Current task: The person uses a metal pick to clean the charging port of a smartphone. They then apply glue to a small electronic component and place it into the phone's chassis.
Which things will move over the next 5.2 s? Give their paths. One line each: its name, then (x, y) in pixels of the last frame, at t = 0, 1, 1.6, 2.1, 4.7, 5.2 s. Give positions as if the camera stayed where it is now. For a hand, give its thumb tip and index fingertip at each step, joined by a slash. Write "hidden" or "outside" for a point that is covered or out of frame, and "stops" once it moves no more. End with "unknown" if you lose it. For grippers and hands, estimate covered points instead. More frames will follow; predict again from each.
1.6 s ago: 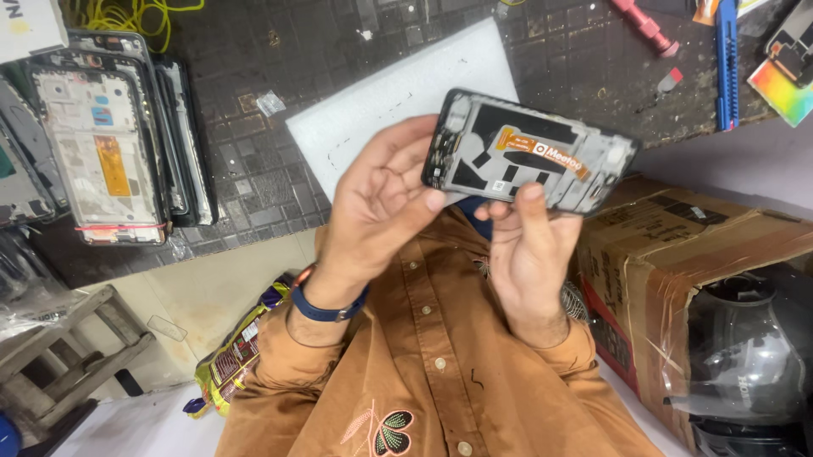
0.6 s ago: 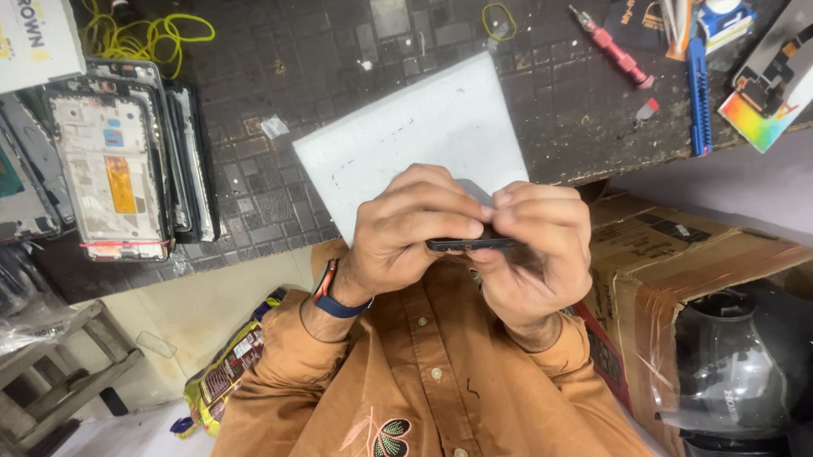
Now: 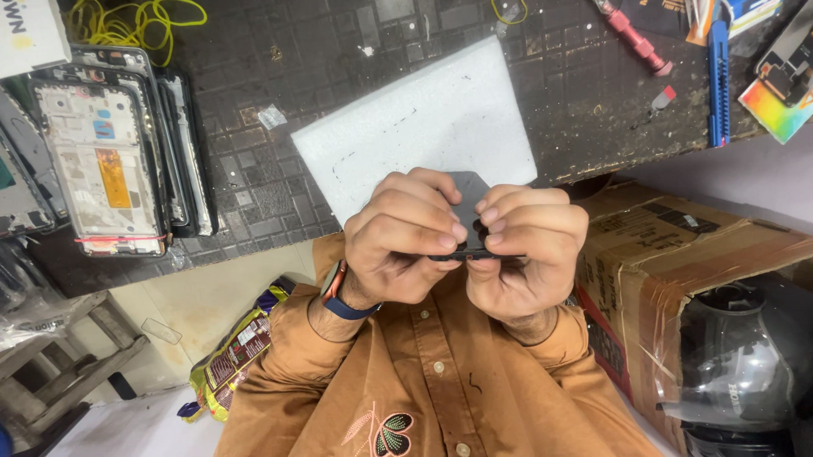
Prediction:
black smartphone chassis with orange flex cable: (470, 228) (472, 226) (465, 156) (435, 147) (429, 159) (429, 159)
left hand: (459, 261)/(444, 239) (464, 252)/(453, 220) (366, 190)/(331, 148) (329, 168)/(327, 130) (380, 165)/(377, 134) (381, 164)/(378, 134)
right hand: (464, 255)/(496, 234) (471, 249)/(507, 224) (555, 161)/(579, 160) (503, 155)/(522, 140) unknown

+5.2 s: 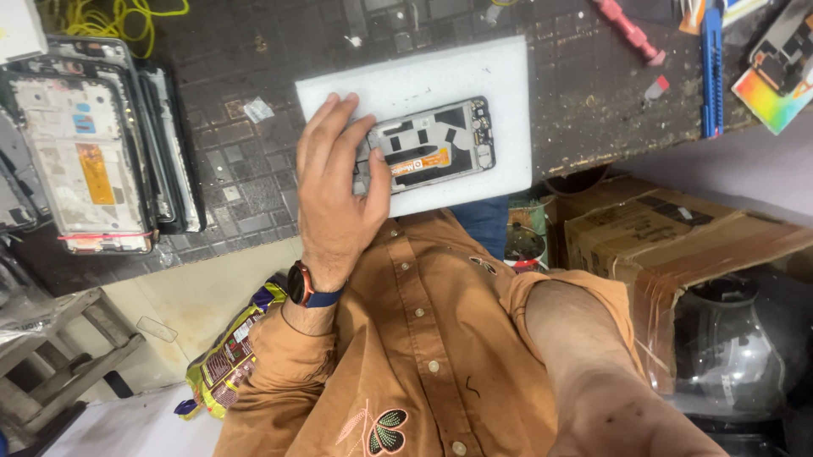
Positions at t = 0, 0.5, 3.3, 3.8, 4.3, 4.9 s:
left hand: (373, 154)/(370, 122) (373, 151)/(367, 121) (371, 156)/(373, 121) (370, 156)/(373, 121) (365, 157)/(374, 120) (354, 161)/(371, 120)

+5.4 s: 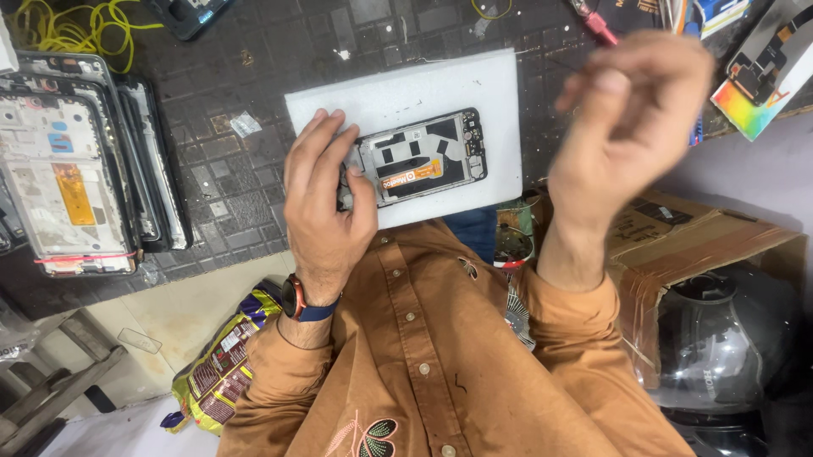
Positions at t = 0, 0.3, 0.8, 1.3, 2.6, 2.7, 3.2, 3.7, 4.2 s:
thin metal pick: hidden (589, 164) (469, 235) (452, 244) (424, 231) (426, 222) (443, 246) (452, 261) (443, 252)
left hand: (347, 170)/(351, 131) (351, 181)/(342, 146) (433, 242)/(423, 222) (432, 259)/(421, 243) (401, 240)/(404, 221) (415, 248)/(418, 229) (420, 256)/(422, 238) (434, 270)/(433, 258) (426, 255)/(421, 244)
right hand: (609, 62)/(611, 64) (581, 155)/(582, 166) (493, 216)/(491, 214) (474, 225)/(473, 224) (467, 258)/(463, 235) (466, 261)/(465, 232) (458, 251)/(468, 245) (453, 265)/(470, 268) (454, 252)/(466, 247)

